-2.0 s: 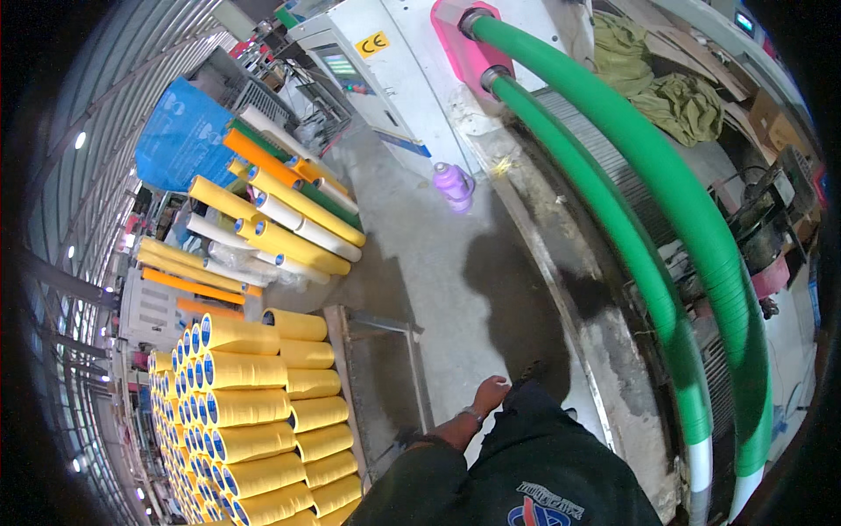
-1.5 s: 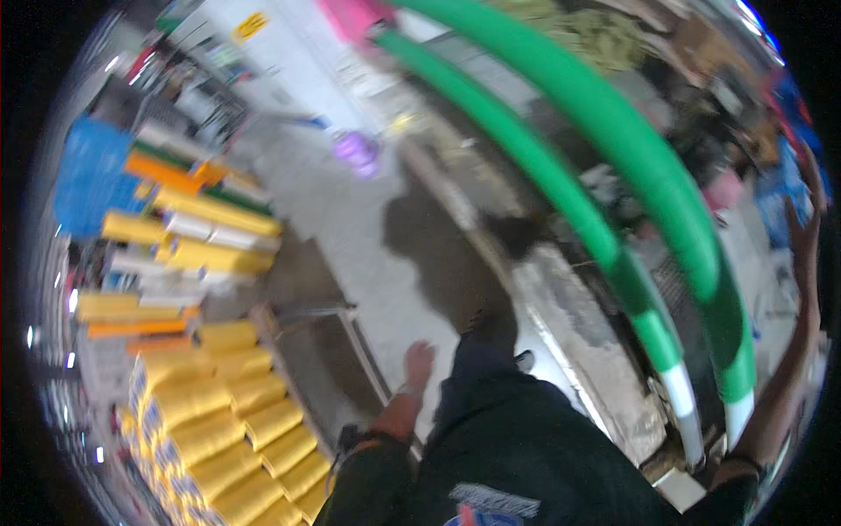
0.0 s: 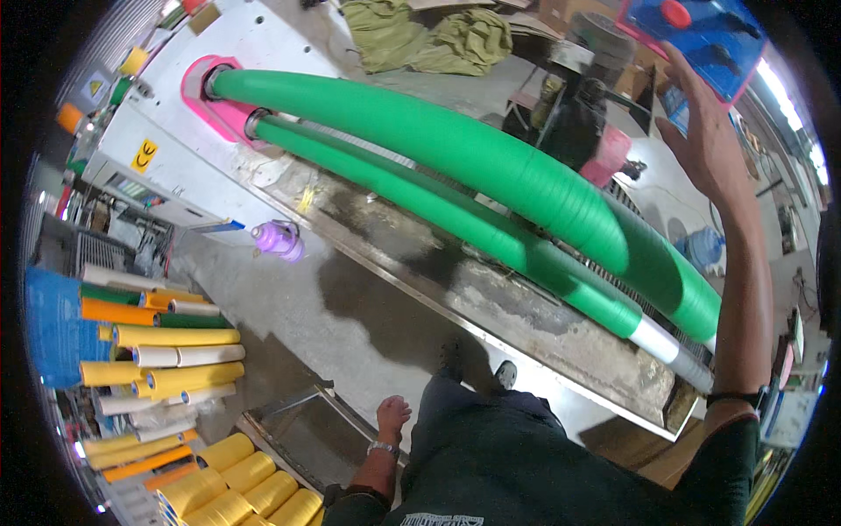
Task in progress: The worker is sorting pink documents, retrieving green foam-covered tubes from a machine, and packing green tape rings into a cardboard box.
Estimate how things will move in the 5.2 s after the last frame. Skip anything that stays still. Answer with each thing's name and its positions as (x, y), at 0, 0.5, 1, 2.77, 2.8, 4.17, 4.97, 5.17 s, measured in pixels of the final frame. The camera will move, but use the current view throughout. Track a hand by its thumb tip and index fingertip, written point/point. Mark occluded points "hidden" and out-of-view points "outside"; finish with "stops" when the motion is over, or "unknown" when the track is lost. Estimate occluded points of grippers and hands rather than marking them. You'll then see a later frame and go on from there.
green tape roll stack: (620, 241) (620, 241) (620, 241) (620, 241) (620, 241) (625, 259) (745, 345) (754, 355)
thin green tape ring: hidden hidden hidden hidden hidden (628, 304) (752, 371) (749, 375)
left hand: (398, 403)/(400, 403) (387, 376)/(389, 378) (389, 366)/(390, 364) (427, 319)/(431, 317) (430, 317)/(435, 315) (487, 185)/(477, 160) (660, 290)/(660, 273) (674, 295)/(673, 278)
right hand: (667, 117)/(667, 49) (668, 123)/(684, 62) (672, 95)/(685, 37) unknown

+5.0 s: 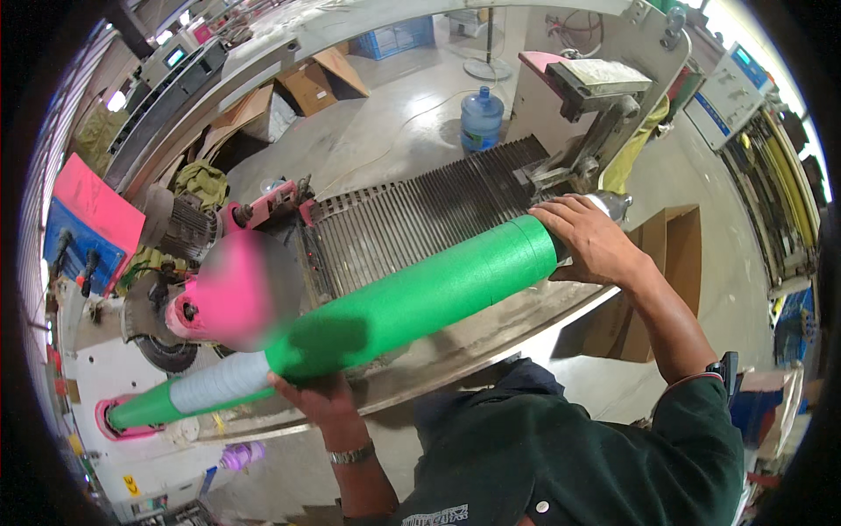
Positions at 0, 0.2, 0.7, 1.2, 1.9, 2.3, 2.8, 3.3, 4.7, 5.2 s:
green tape roll stack: (410, 302) (457, 282) (522, 249) (639, 194) (621, 324) outside outside outside hidden hidden
thin green tape ring: (540, 246) (556, 240) (590, 225) (710, 170) (714, 212) outside outside outside (589, 375) hidden
left hand: (266, 380)/(284, 341) (277, 371)/(295, 332) (315, 361)/(329, 318) (598, 222)/(598, 207) (559, 460)/(559, 425) outside outside outside (535, 512)/(515, 512) (437, 466)/(419, 458)
right hand: (557, 268)/(535, 212) (573, 264)/(549, 205) (605, 249)/(586, 191) (698, 183)/(685, 171) (697, 183)/(664, 153) outside unknown

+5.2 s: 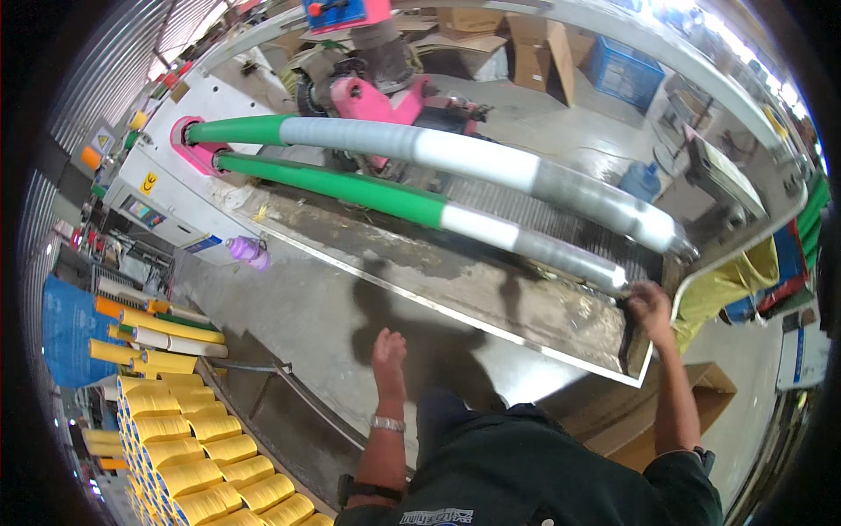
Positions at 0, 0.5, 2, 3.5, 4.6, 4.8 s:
green tape roll stack: (371, 195) (382, 197) (641, 287) outside outside outside
thin green tape ring: (438, 212) (442, 210) (684, 315) (332, 514) outside outside
left hand: (400, 339)/(391, 328) (328, 201)/(336, 205) (560, 281)/(559, 282) outside outside outside
right hand: (638, 304)/(640, 284) (496, 255)/(505, 219) (669, 329)/(671, 314) (353, 488)/(311, 454) outside outside

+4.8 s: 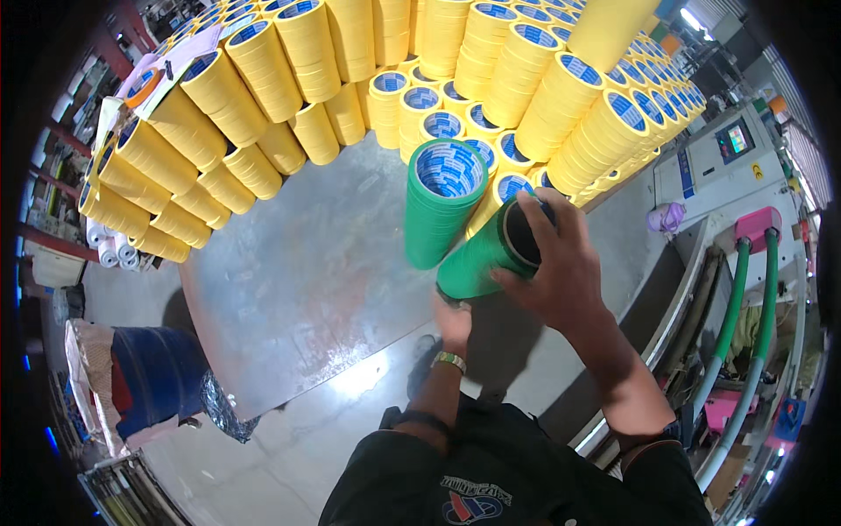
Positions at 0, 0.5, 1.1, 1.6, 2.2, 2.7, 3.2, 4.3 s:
green tape roll stack: (493, 250) (493, 226) (514, 227) stops
thin green tape ring: (530, 233) (522, 208) (552, 186) (616, 347) outside hidden hidden hidden
left hand: (463, 294)/(444, 283) (471, 284)/(447, 257) (458, 324)/(444, 302) (496, 341)/(497, 322) (583, 373)/(588, 363) (662, 337)/(666, 324) (781, 329)/(793, 315) unknown
right hand: (504, 273)/(527, 198) (519, 252)/(529, 213) (540, 231)/(555, 220) (608, 352)/(610, 353) outside (665, 505)/(677, 509) (702, 455)/(715, 462) (689, 391)/(691, 402)

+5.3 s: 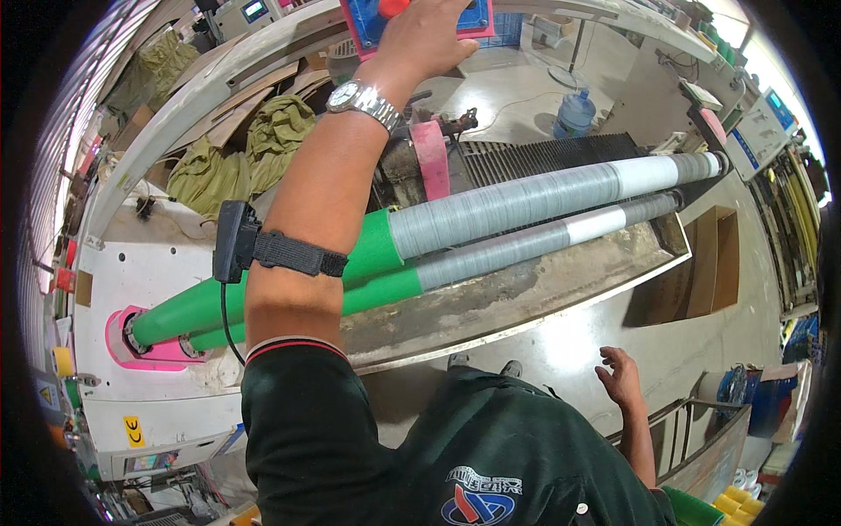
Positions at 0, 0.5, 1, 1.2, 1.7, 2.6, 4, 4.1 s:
brown cardboard box: (694, 267) (694, 267) (694, 267) (694, 267) (694, 267) (694, 267) (786, 321) (751, 340)
left hand: (474, 43)/outside (472, 47)/outside (463, 9)/outside outside (666, 281)/(681, 258) (686, 271)/(685, 264) (762, 245)/(753, 243) (764, 247)/(755, 246)
right hand: (599, 372)/(604, 353) (594, 371)/(599, 352) (591, 366)/(598, 348) (601, 365)/(607, 349) (647, 382)/(652, 370) (705, 322)/(703, 334) unknown

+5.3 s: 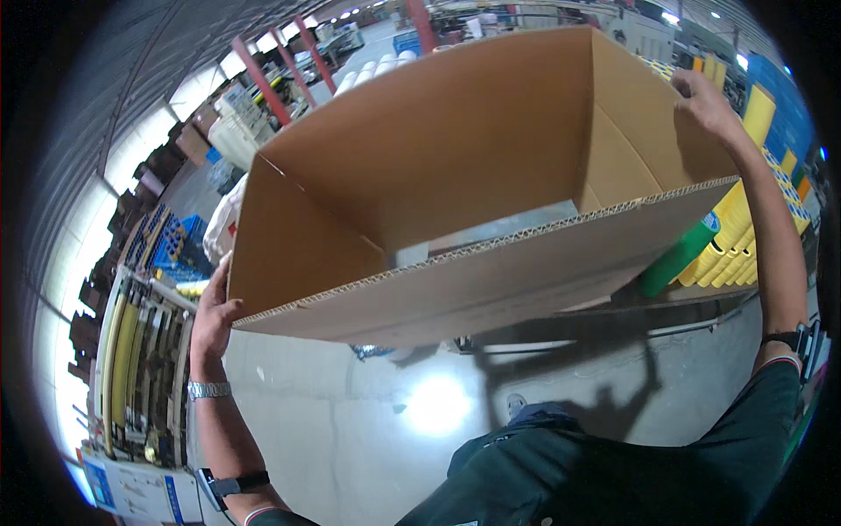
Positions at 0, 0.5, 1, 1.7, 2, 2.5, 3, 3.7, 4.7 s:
brown cardboard box: (467, 197) (505, 186) (508, 193) (499, 226) (501, 220) (478, 204) (484, 209) (502, 206) (498, 248)
left hand: (239, 310)/(236, 254) (292, 199)/(301, 160) (327, 166)/(326, 139) (398, 183)/(407, 161) (416, 169)/(418, 159) (427, 192)/(431, 185) (436, 138)/(439, 133) (414, 95)/(405, 71) (433, 193)/(426, 179)
right hand: (680, 102)/(679, 92) (670, 136)/(670, 133) (638, 142)/(637, 132) (600, 168)/(598, 135) (565, 188)/(579, 185) (579, 176)/(575, 156) (584, 196)/(595, 190) (575, 206)/(581, 185) (618, 180)/(635, 160)

